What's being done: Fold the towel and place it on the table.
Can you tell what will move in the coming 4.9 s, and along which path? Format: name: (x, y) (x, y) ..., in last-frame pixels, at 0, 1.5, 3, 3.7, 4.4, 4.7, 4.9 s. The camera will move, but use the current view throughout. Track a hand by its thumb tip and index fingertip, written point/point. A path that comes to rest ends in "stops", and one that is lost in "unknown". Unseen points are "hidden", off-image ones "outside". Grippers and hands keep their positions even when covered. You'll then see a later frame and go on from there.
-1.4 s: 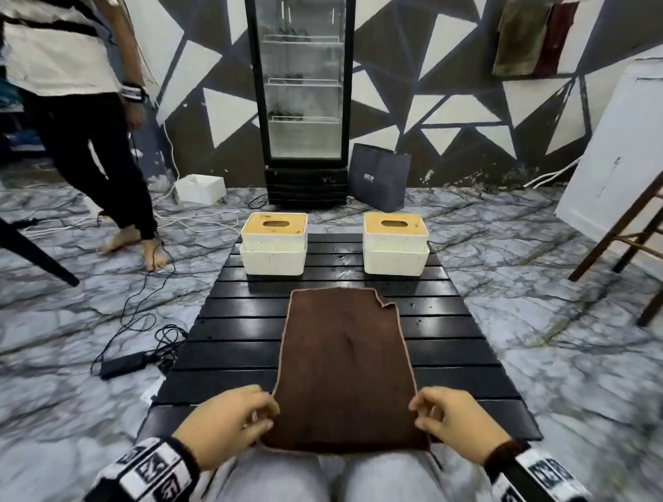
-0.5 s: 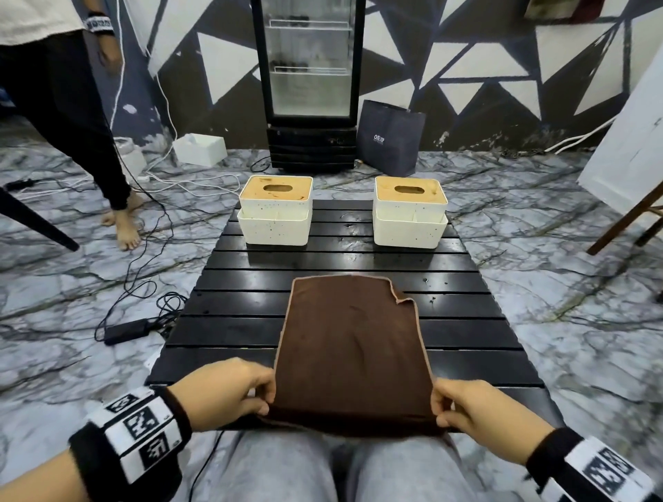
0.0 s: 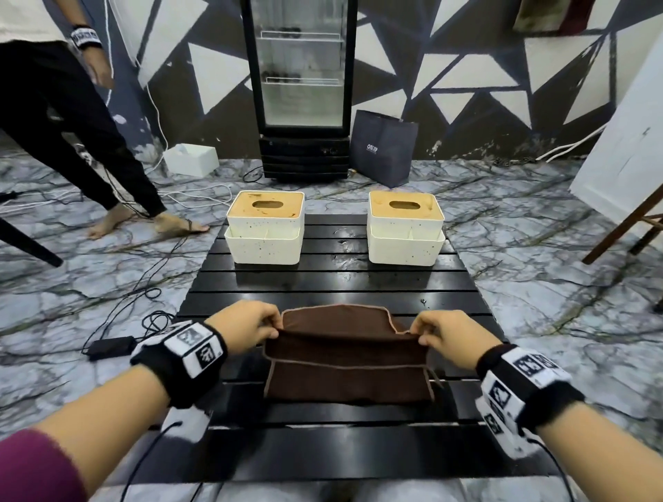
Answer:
brown towel: (347, 354) (346, 346) (348, 359) (312, 360) (313, 359) (319, 357) (333, 353)
left hand: (276, 331)/(280, 328) (275, 375)/(281, 368) (290, 371)/(290, 366) (290, 370)/(290, 363) (281, 392)/(288, 364) (288, 357)/(293, 352) (322, 357)/(334, 349)
right hand: (421, 340)/(412, 337) (425, 383)/(413, 377) (415, 387)/(413, 367) (337, 357)/(320, 356) (347, 366)/(330, 351) (350, 372)/(333, 356) (350, 373)/(333, 358)

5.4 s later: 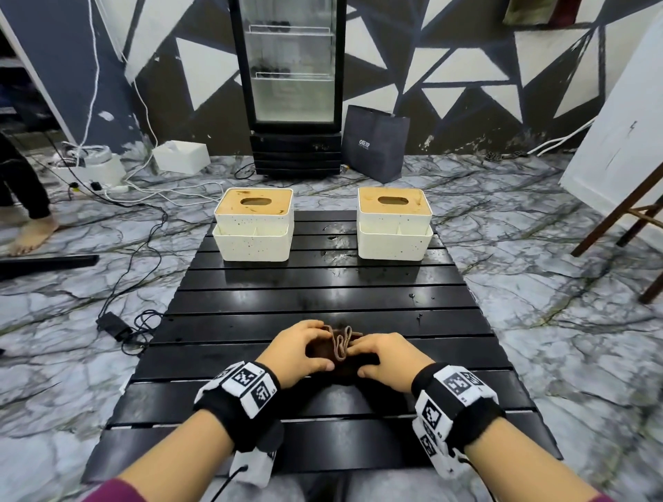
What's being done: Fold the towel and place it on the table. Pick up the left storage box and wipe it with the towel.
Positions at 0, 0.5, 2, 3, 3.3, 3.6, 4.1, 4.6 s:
brown towel: (339, 349) (329, 350) (383, 361) (419, 386) (419, 386) hidden hidden hidden
white storage box with wooden lid: (255, 224) (255, 224) (255, 224) (255, 224) (254, 221) (255, 222) (262, 239) (287, 290)
left hand: (333, 364)/(333, 330) (323, 374)/(324, 319) (351, 389)/(346, 337) (267, 281)/(266, 253) (235, 248)/(227, 213) (231, 239)/(225, 210) (238, 262)/(232, 235) (257, 322)/(252, 286)
right hand: (358, 371)/(343, 349) (342, 345)/(335, 336) (388, 387)/(376, 352) (307, 276)/(303, 266) (282, 239)/(278, 218) (278, 238)/(274, 211) (290, 260)/(284, 233) (322, 321)/(314, 286)

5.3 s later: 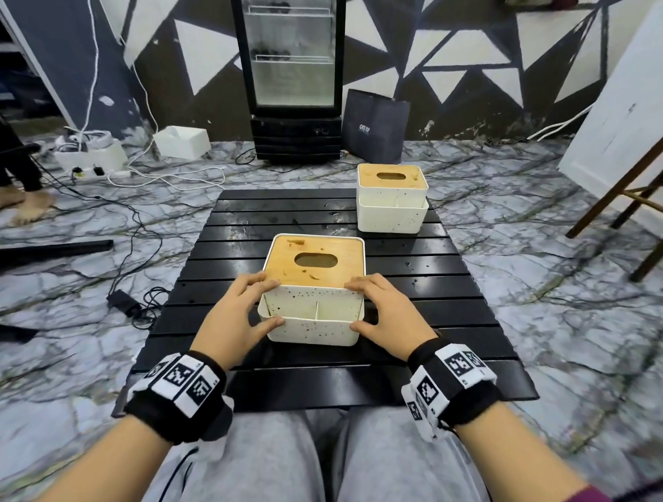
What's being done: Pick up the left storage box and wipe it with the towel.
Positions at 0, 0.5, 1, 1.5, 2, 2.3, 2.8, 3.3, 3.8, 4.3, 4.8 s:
brown towel: hidden (384, 332) (373, 333) (399, 271) (379, 275) (380, 272) (360, 267) (352, 255) (354, 246) (355, 254) (364, 260)
white storage box with wooden lid: (315, 289) (314, 284) (315, 284) (333, 240) (325, 245) (322, 241) stops
left hand: (283, 323)/(278, 285) (358, 296)/(350, 262) (370, 279)/(363, 253) (367, 249)/(340, 193) (347, 245)/(319, 192) (345, 237)/(313, 187) (340, 237)/(313, 184) (335, 238)/(313, 188) (341, 240)/(320, 188) (337, 237)/(317, 186) (332, 237)/(308, 181)
right hand: (350, 323)/(344, 285) (379, 339)/(364, 313) (385, 333)/(363, 319) (398, 265)/(397, 238) (376, 264)/(371, 239) (376, 261)/(370, 238) (362, 253)/(353, 231) (352, 243)/(341, 221) (354, 237)/(343, 214) (355, 244)/(344, 221) (365, 252)/(357, 229)

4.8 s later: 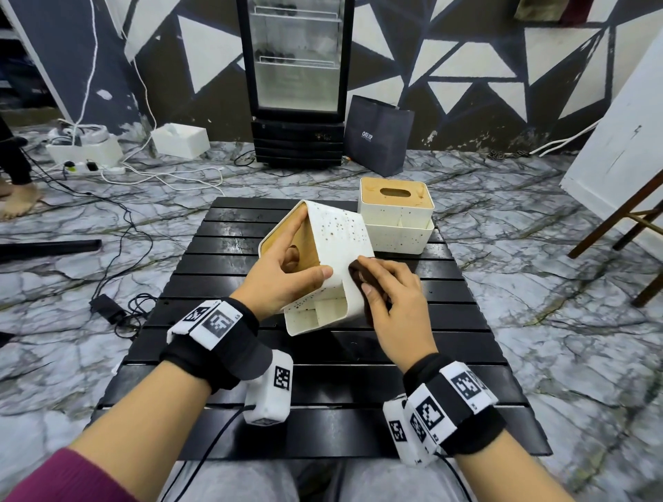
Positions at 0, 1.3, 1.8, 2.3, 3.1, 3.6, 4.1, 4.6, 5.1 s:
brown towel: (363, 279) (367, 261) (368, 248) (351, 244) (347, 231) (358, 224) (355, 263) (346, 259) (345, 237)
white storage box with wooden lid: (317, 266) (324, 267) (330, 269) (327, 267) (328, 267) (332, 262) (320, 259) (321, 258) (325, 261)
left hand: (331, 269)/(307, 203) (335, 268)/(317, 204) (341, 273)/(331, 209) (344, 270)/(328, 208) (348, 268)/(331, 206) (350, 262)/(331, 203) (338, 246)/(315, 194) (329, 249)/(321, 196) (341, 260)/(328, 200)
right hand: (367, 286)/(359, 258) (371, 263)/(367, 235) (372, 245)/(367, 218) (356, 242)/(348, 215) (351, 230)/(345, 202) (363, 224)/(356, 197) (356, 276)/(348, 243) (349, 273)/(340, 240) (351, 250)/(340, 217)

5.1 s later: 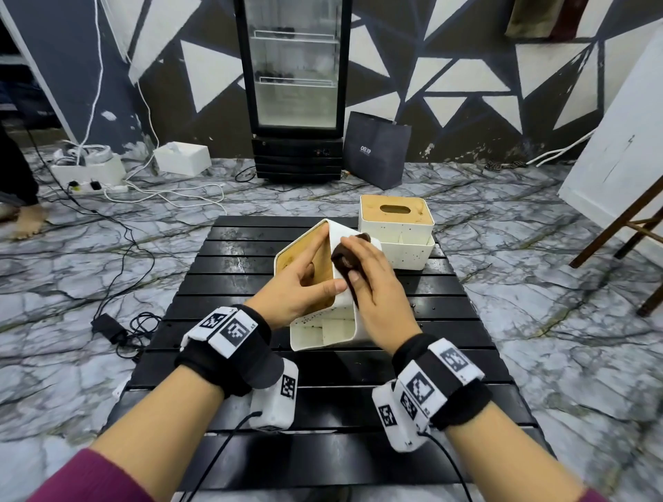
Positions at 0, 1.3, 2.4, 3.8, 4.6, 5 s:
brown towel: (347, 259) (356, 249) (394, 307) (362, 298) (365, 300) (366, 304)
white storage box with wooden lid: (327, 284) (328, 294) (337, 299) (338, 297) (341, 292) (335, 292)
left hand: (343, 282)/(329, 223) (334, 300)/(322, 234) (353, 314)/(322, 254) (358, 320)/(335, 253) (338, 296)/(331, 248) (328, 297)/(321, 249)
right hand: (353, 272)/(342, 239) (361, 257)/(352, 226) (395, 306)/(387, 281) (367, 303)/(360, 275) (364, 315)/(354, 287) (370, 314)/(361, 285)

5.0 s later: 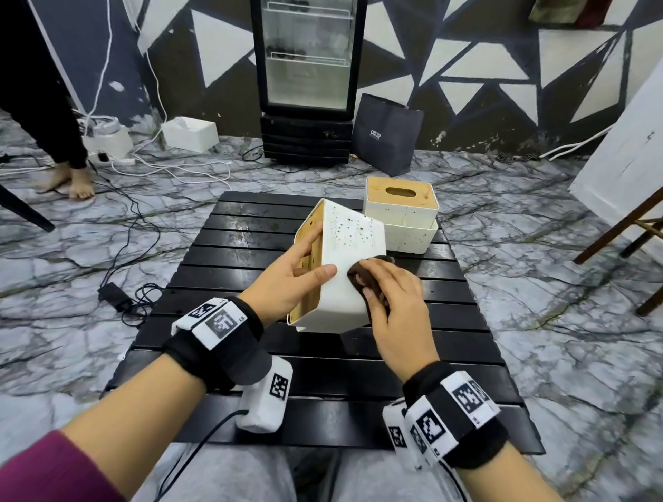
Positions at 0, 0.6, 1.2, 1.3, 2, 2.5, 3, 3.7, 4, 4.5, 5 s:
brown towel: (365, 277) (366, 258) (373, 257) (371, 255) (376, 238) (362, 246) (357, 257) (362, 226) (362, 223) (355, 265) (360, 277)
white storage box with wooden lid: (336, 266) (339, 267) (339, 268) (340, 268) (347, 269) (346, 269) (347, 267) (349, 269) (347, 267) (338, 265) (340, 266)
left hand: (328, 269)/(324, 223) (345, 275)/(332, 222) (341, 281)/(331, 225) (345, 281)/(333, 225) (346, 278)/(338, 224) (353, 275)/(342, 219) (349, 272)/(339, 220) (361, 274)/(348, 220) (359, 274)/(345, 220) (340, 266)/(331, 221) (342, 269)/(333, 221)
right hand: (368, 287)/(361, 260) (371, 262)/(365, 237) (377, 261)/(372, 236) (374, 256)/(370, 231) (379, 245)/(373, 220) (366, 253)/(360, 226) (359, 265)/(353, 238) (366, 229)/(359, 205) (364, 229)/(358, 202) (355, 276)/(345, 249) (361, 288)/(351, 260)

